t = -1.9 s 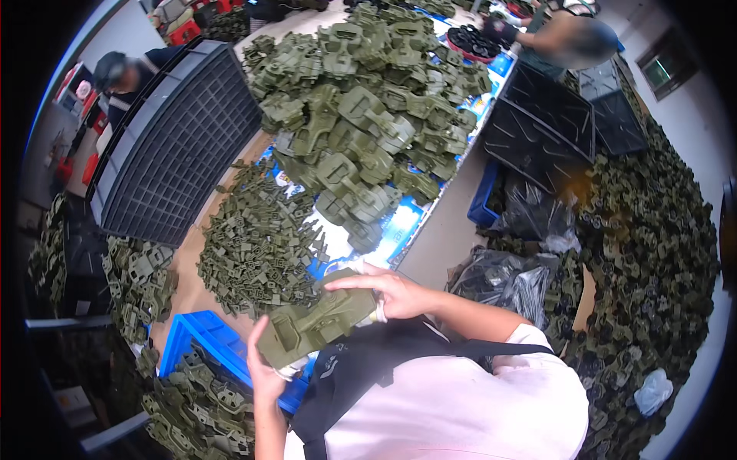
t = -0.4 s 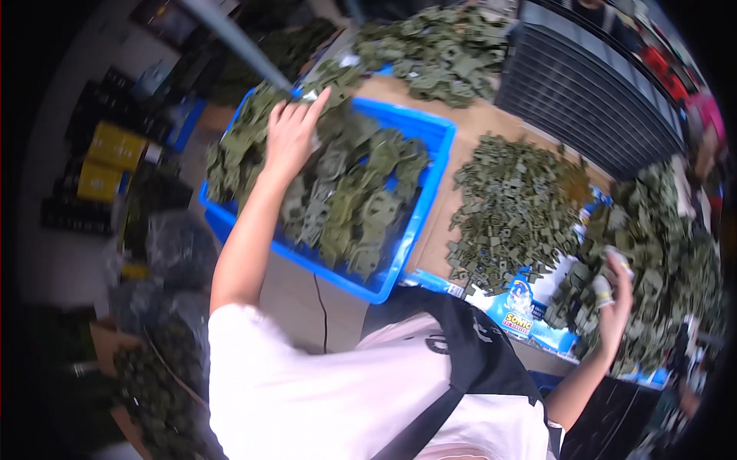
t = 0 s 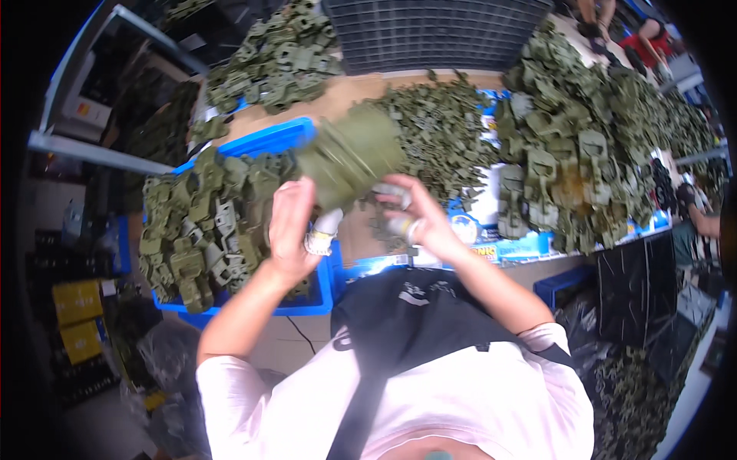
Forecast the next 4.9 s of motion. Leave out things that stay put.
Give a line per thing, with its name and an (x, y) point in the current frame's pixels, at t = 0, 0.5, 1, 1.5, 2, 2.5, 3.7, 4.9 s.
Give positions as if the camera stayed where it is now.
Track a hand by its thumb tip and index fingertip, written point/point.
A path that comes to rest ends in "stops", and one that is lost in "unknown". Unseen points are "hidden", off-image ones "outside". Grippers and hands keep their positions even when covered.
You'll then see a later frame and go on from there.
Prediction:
olive green toy car chassis: (334, 170) (357, 203) (323, 220) (359, 231) (368, 238) (370, 258) (390, 278) (363, 235)
olive green toy car top shell: (371, 147) (371, 198) (419, 194) (407, 157) stops
small olive green plastic part: hidden hidden hidden hidden (438, 232) (421, 236) (424, 256) hidden
left hand: (333, 213)/(315, 178) (374, 250)/(319, 196) (305, 222)/(333, 213) (352, 211)/(371, 206) (363, 223)/(367, 217) (368, 241)/(374, 233) (408, 284)/(415, 253) (350, 208)/(370, 211)
right hand: (392, 227)/(386, 172) (388, 256)/(390, 211) (421, 235)/(425, 183) (450, 247)/(441, 238) (444, 246)/(441, 232) (436, 251)/(438, 240) (445, 278)/(428, 259) (472, 209)/(468, 201)

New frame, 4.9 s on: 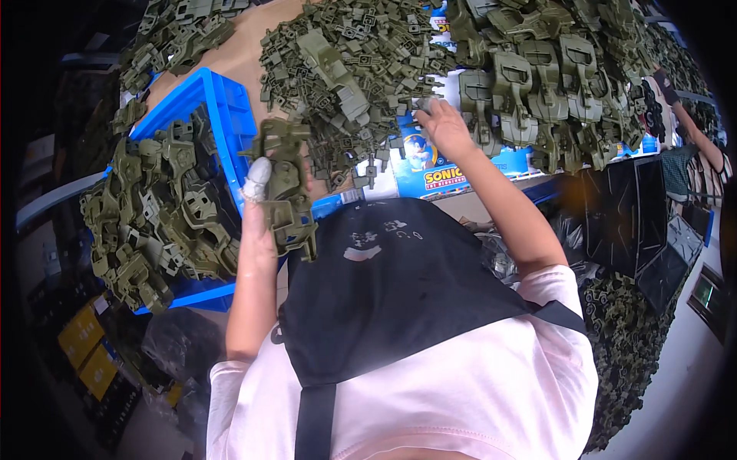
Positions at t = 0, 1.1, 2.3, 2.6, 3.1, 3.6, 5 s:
olive green toy car chassis: (287, 187) (331, 215) (303, 133) (292, 124) (271, 148) (341, 177) (358, 217)
olive green toy car top shell: (334, 76) (334, 76) (315, 80) (314, 85) (269, 132) (344, 163) (346, 215)
left hand: (260, 160)/(292, 154) (332, 168)/(343, 168) (297, 120)/(282, 112) (292, 115)/(268, 102) (291, 136)/(260, 110) (334, 189)/(273, 114) (343, 254)/(331, 189)
right hand: (428, 125)/(422, 116) (381, 234)/(364, 232) (347, 117)/(349, 82) (346, 107)/(359, 94) (316, 182)/(324, 136) (387, 191)/(383, 130) (355, 235)/(317, 186)

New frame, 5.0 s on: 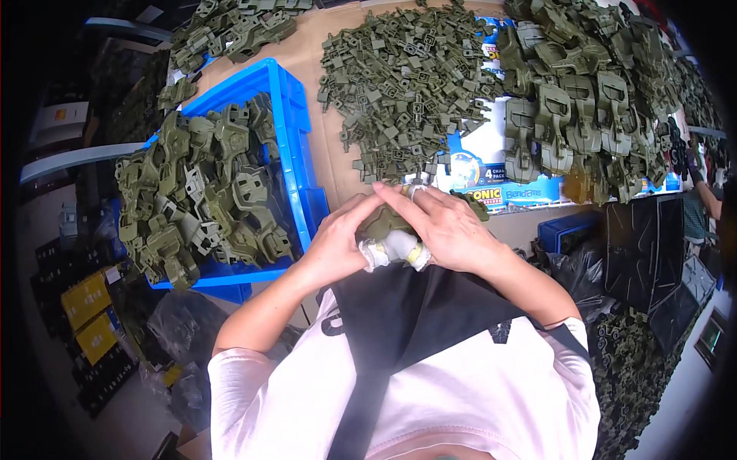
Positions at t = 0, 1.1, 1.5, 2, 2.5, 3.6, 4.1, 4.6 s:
olive green toy car chassis: (412, 219) (417, 217) (420, 209) (424, 218) (450, 211) hidden hidden hidden
olive green toy car top shell: (409, 212) (418, 211) (417, 201) (441, 211) (467, 205) hidden hidden hidden
olive green toy car chassis: hidden hidden hidden hidden hidden (232, 197) (327, 216) (343, 150)
olive green toy car top shell: hidden hidden hidden hidden hidden (593, 123) (344, 206) (364, 144)
left hand: (392, 252)/(389, 189) (386, 216)/(387, 180) (393, 213)/(382, 154) (413, 219)/(418, 169) (403, 222)/(394, 156) (258, 216)/(210, 198) (325, 232)/(334, 173) (385, 202)/(314, 125)
right hand: (407, 235)/(381, 183) (419, 207)/(383, 158) (418, 195)/(388, 148) (466, 219)/(441, 161) (493, 236)/(510, 186) (594, 126)/(617, 105) (371, 226)/(306, 162) (392, 193)/(392, 124)

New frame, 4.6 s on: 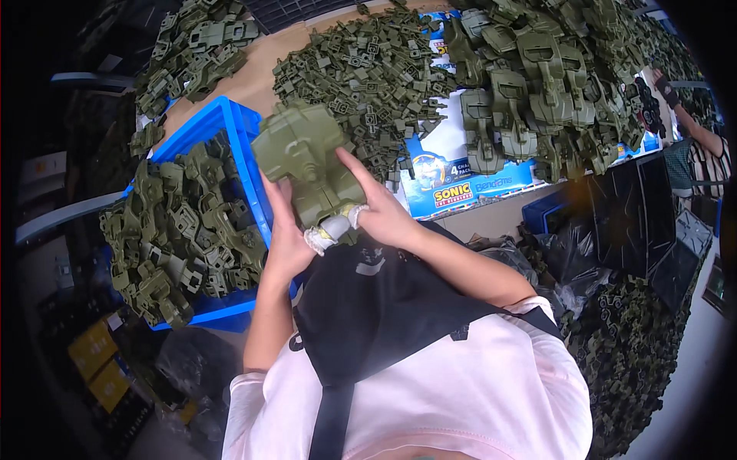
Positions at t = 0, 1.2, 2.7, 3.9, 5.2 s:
olive green toy car chassis: (297, 178) (332, 224) (342, 224) (281, 200) (371, 237)
olive green toy car top shell: (319, 167) (317, 156) (317, 156) (333, 129) (373, 229)
left hand: (346, 221)/(266, 159) (344, 214)/(350, 175) (333, 179)/(355, 185) (260, 195)/(273, 175) (368, 247)/(388, 195)
right hand: (352, 211)/(340, 143) (391, 200)/(374, 183) (405, 239)/(370, 238) (367, 160)/(364, 130) (404, 239)/(388, 203)

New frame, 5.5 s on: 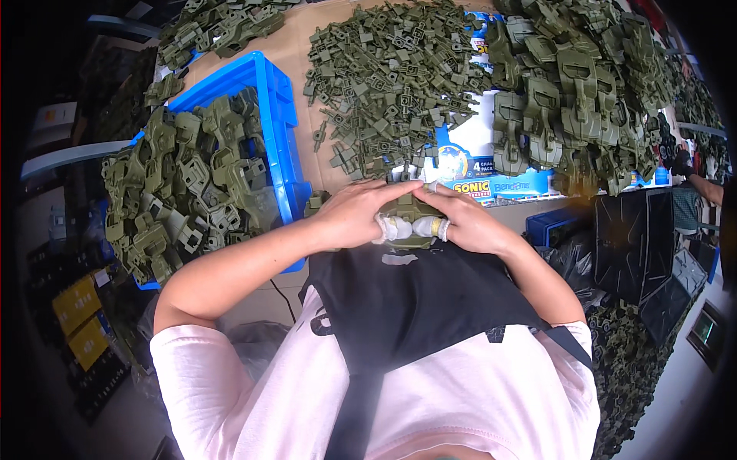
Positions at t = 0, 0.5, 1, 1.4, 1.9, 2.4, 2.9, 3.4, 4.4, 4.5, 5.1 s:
olive green toy car chassis: (389, 219) (391, 200) (392, 210) (381, 192) (424, 213) (447, 195) hidden hidden hidden hidden hidden
olive green toy car top shell: (395, 209) (390, 183) (390, 201) (382, 183) (433, 203) (450, 181) hidden hidden hidden hidden hidden
olive green toy car chassis: hidden hidden hidden hidden hidden hidden hidden (150, 175) (292, 172) (265, 167) (310, 188)
olive green toy car top shell: hidden hidden hidden hidden hidden hidden hidden (622, 86) (428, 127) (409, 116) (367, 127)
left hand: (386, 227)/(416, 182) (361, 232)/(355, 129) (369, 242)/(364, 183) (374, 219)/(373, 155) (414, 219)/(425, 148) (395, 194)/(361, 91) (339, 107)/(304, 51) (173, 179)/(152, 168) (317, 209)/(271, 157) (259, 173)/(276, 153) (286, 164)/(314, 152)
right hand: (431, 223)/(415, 190) (448, 212)/(437, 170) (389, 235)/(360, 173) (406, 194)/(375, 143) (462, 214)/(460, 142) (489, 226)/(506, 165) (617, 122)/(642, 106) (632, 120)/(656, 100) (423, 178)/(416, 120) (414, 159)/(420, 109) (449, 103)/(458, 91)

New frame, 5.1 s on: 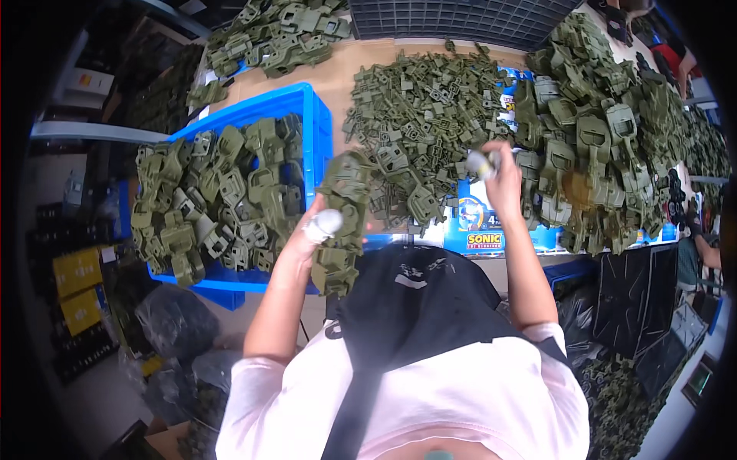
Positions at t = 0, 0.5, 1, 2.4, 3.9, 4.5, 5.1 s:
olive green toy car chassis: (342, 221) (382, 241) (376, 240) (400, 247) (370, 200) (403, 259) (400, 264)
olive green toy car top shell: (405, 182) (405, 182) (405, 182) (405, 182) (379, 190) (410, 252) (405, 256)
left hand: (324, 196)/(349, 188) (397, 248)/(408, 208) (400, 250)/(405, 207) (410, 204)/(426, 210) (377, 195)/(350, 160) (403, 267)/(434, 222) (402, 268)/(436, 232)
right hand: (476, 160)/(485, 150) (445, 232)/(427, 215) (430, 225)/(420, 209) (431, 273)/(415, 264) (413, 240)/(403, 206) (445, 266)/(432, 231) (439, 267)/(426, 238)

